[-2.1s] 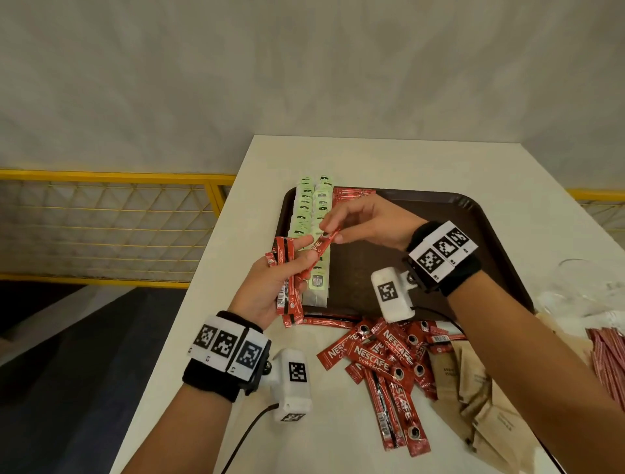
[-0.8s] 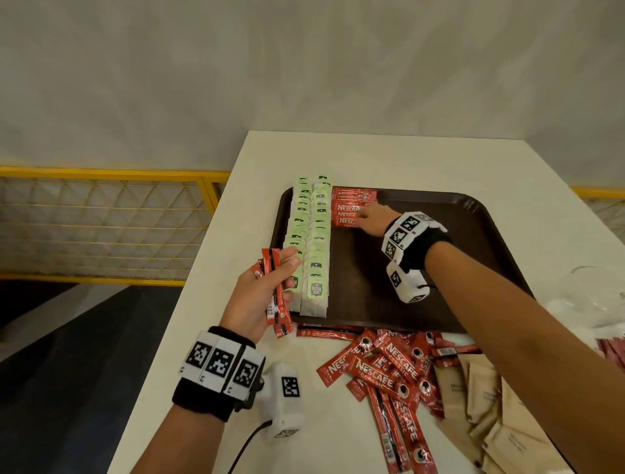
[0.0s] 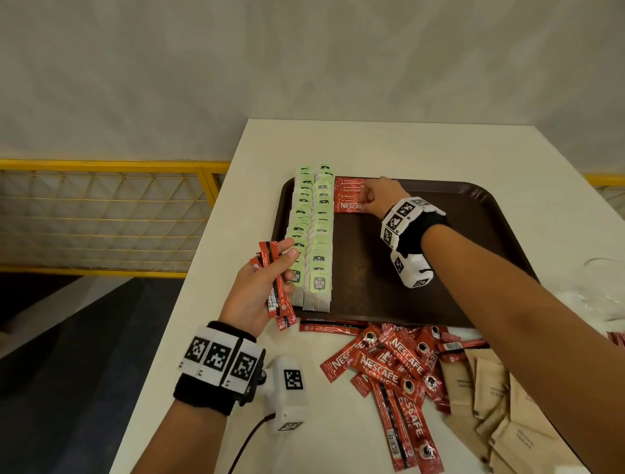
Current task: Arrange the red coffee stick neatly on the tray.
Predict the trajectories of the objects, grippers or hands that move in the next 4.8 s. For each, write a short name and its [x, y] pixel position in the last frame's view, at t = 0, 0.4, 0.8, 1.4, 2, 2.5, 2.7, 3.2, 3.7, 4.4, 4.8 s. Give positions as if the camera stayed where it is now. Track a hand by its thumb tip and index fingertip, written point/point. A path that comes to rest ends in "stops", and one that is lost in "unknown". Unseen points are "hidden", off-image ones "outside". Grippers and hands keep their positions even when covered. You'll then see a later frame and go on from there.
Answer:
bunch of red coffee sticks: [276, 284] [277, 283] [288, 283] [280, 308] [290, 303] [273, 289] [268, 282] [269, 288] [260, 284] [271, 281] [291, 265]
red Nescafe coffee stick: hidden hidden hidden [303, 272] [313, 220] [323, 236] [315, 245] [373, 217] [356, 210] [356, 214] hidden
left hand: [296, 252]/[296, 240] [279, 234]/[294, 241] [270, 222]/[297, 249] [290, 244]/[299, 257] [317, 258]/[311, 246] [290, 247]/[301, 242] [282, 239]/[293, 234] [285, 242]/[289, 234] [277, 242]/[277, 231] [283, 233]/[291, 231] [257, 214]/[293, 215]
right hand: [360, 205]/[364, 199] [356, 202]/[359, 198] [288, 238]/[292, 219] [311, 269]/[298, 264] [313, 236]/[321, 242] [320, 234]/[319, 198] [323, 242]/[317, 237] [377, 218]/[375, 213] [362, 211]/[362, 206] [360, 203]/[364, 199] [300, 233]/[312, 228]

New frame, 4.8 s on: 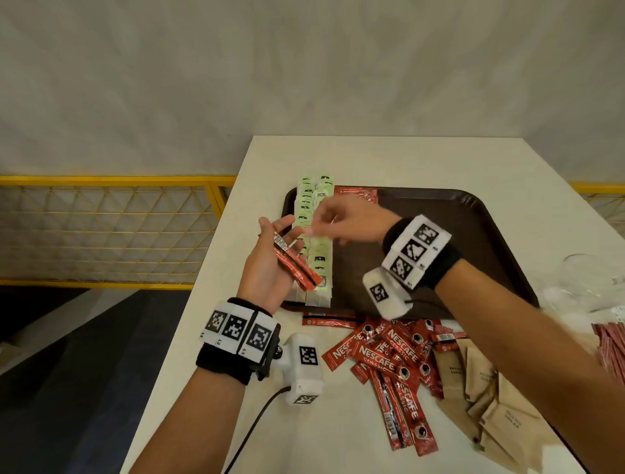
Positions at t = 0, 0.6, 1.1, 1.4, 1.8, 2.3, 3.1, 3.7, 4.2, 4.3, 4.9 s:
bunch of red coffee sticks: [295, 262] [292, 288] [288, 282] [292, 284] [247, 295] [252, 299] [283, 253] [315, 252] [334, 248] [356, 229] [354, 219]
red Nescafe coffee stick: hidden [310, 249] [311, 253] [349, 231] [358, 223] [351, 216] [353, 221] [353, 221] [353, 221] [353, 221] hidden
left hand: [263, 216]/[296, 217] [290, 222]/[299, 241] [312, 245]/[313, 240] [313, 252]/[316, 240] [269, 271]/[262, 256] [269, 287]/[272, 264] [244, 217]/[275, 205] [295, 244]/[296, 239] [298, 238]/[304, 232] [287, 239]/[286, 229] [269, 283]/[276, 266]
right hand: [303, 233]/[314, 229] [333, 242]/[328, 240] [326, 252]/[319, 243] [358, 230]/[354, 229] [364, 226]/[363, 219] [359, 216]/[358, 211] [320, 204]/[323, 201] [312, 261]/[315, 254] [337, 245]/[333, 241] [357, 226]/[355, 222] [362, 213]/[358, 212]

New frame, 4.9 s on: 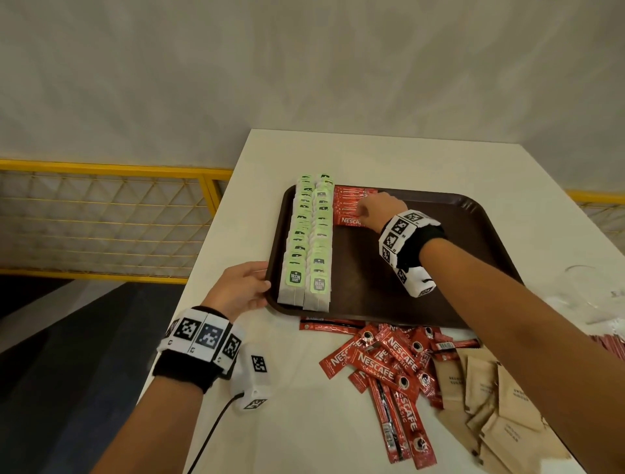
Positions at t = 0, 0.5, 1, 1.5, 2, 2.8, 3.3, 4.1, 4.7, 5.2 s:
handful of red coffee sticks: [386, 366] [386, 366] [386, 366] [386, 366] [366, 359] [351, 366] [333, 357] [327, 336] [321, 333] [303, 301]
left hand: [265, 285]/[273, 267] [267, 286]/[273, 267] [276, 273]/[267, 259] [367, 349]/[364, 319] [365, 392]/[345, 337] [336, 412]/[332, 359] [349, 371]/[339, 326] [340, 327]/[355, 329] [355, 300]/[357, 324] [337, 289]/[338, 277]
right hand: [362, 215]/[358, 213] [356, 214]/[354, 209] [353, 216]/[355, 208] [379, 293]/[379, 280] [374, 385]/[373, 342] [359, 410]/[358, 351] [340, 392]/[344, 357] [344, 386]/[347, 353] [386, 332]/[366, 308] [359, 328]/[362, 323]

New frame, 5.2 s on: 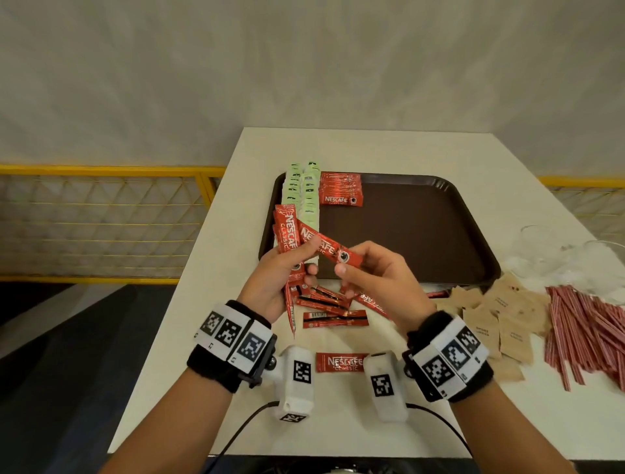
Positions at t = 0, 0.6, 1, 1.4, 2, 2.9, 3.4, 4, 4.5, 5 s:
handful of red coffee sticks: [291, 256] [278, 246] [269, 247] [263, 243] [268, 242] [291, 240] [295, 246] [279, 240] [277, 242] [266, 238]
red Nescafe coffee stick: [330, 247] [321, 237] [356, 199] [346, 202] [342, 204] [340, 196] [340, 196] [340, 196] [340, 196] hidden
red Nescafe coffee stick: hidden hidden hidden hidden hidden hidden [306, 233] [324, 236] [341, 205] [335, 204]
left hand: [318, 237]/[321, 235] [300, 226]/[302, 225] [280, 214]/[289, 220] [269, 211]/[279, 218] [274, 214]/[285, 220] [286, 199]/[317, 215] [312, 213]/[318, 234] [298, 212]/[302, 219] [298, 216]/[302, 215] [283, 213]/[288, 214]
right hand: [338, 269]/[340, 265] [346, 248]/[340, 242] [374, 199]/[372, 195] [361, 205]/[365, 204] [354, 204]/[364, 206] [290, 232]/[292, 220] [305, 204]/[303, 206] [296, 228]/[303, 225] [347, 209]/[345, 204] [339, 203]/[335, 201]

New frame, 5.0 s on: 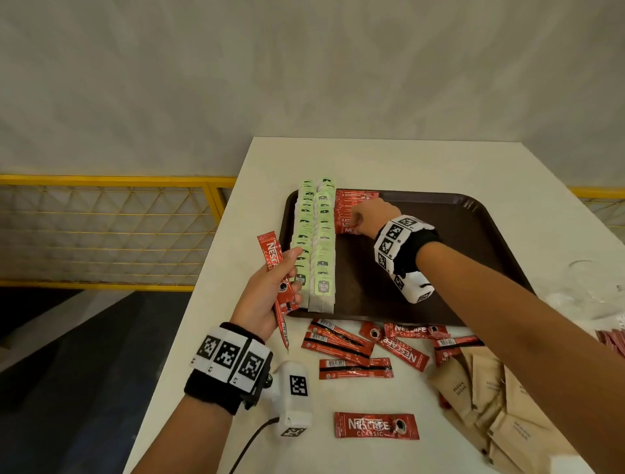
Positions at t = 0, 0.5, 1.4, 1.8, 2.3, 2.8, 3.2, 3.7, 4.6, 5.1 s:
handful of red coffee sticks: [278, 281] [280, 280] [282, 279] [282, 279] [298, 271] [287, 276] stops
red Nescafe coffee stick: hidden hidden hidden hidden [301, 255] [306, 253] [359, 222] [360, 234] stops
left hand: [298, 251]/[302, 247] [298, 249]/[304, 248] [301, 249]/[306, 250] [298, 245]/[305, 249] [280, 230]/[308, 246] [293, 234]/[299, 229] [302, 239]/[299, 241] [292, 241]/[296, 246] stops
right hand: [357, 227]/[352, 224] [350, 223]/[353, 218] [369, 234]/[364, 217] [365, 234]/[363, 218] [300, 262]/[312, 261] [329, 264]/[328, 257] [377, 230]/[373, 226] [381, 229]/[375, 226] [373, 231]/[375, 226] [374, 229]/[377, 224]

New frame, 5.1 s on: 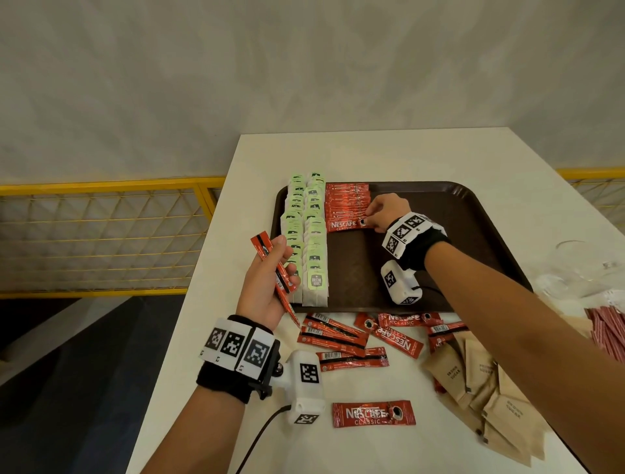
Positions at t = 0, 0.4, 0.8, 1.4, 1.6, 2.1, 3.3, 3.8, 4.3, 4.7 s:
handful of red coffee sticks: [275, 273] [276, 274] [276, 272] [309, 296] [303, 297] [308, 312] [295, 315] [296, 314] [296, 313] [300, 309]
red Nescafe coffee stick: hidden hidden hidden [299, 241] [323, 241] [328, 246] [347, 233] [348, 234] [347, 226] [345, 228]
left hand: [284, 237]/[289, 242] [284, 238]/[289, 243] [279, 236]/[289, 241] [291, 241]/[305, 227] [277, 239]/[299, 235] [318, 250]/[321, 245] [297, 249]/[302, 249] stops
right hand: [365, 221]/[367, 216] [365, 223]/[367, 216] [366, 207]/[369, 206] [304, 253]/[310, 251] [328, 244]/[332, 242] [337, 251]/[335, 233] [349, 230]/[346, 228] [349, 241]/[347, 224] [350, 233]/[343, 214] [346, 235]/[343, 216]

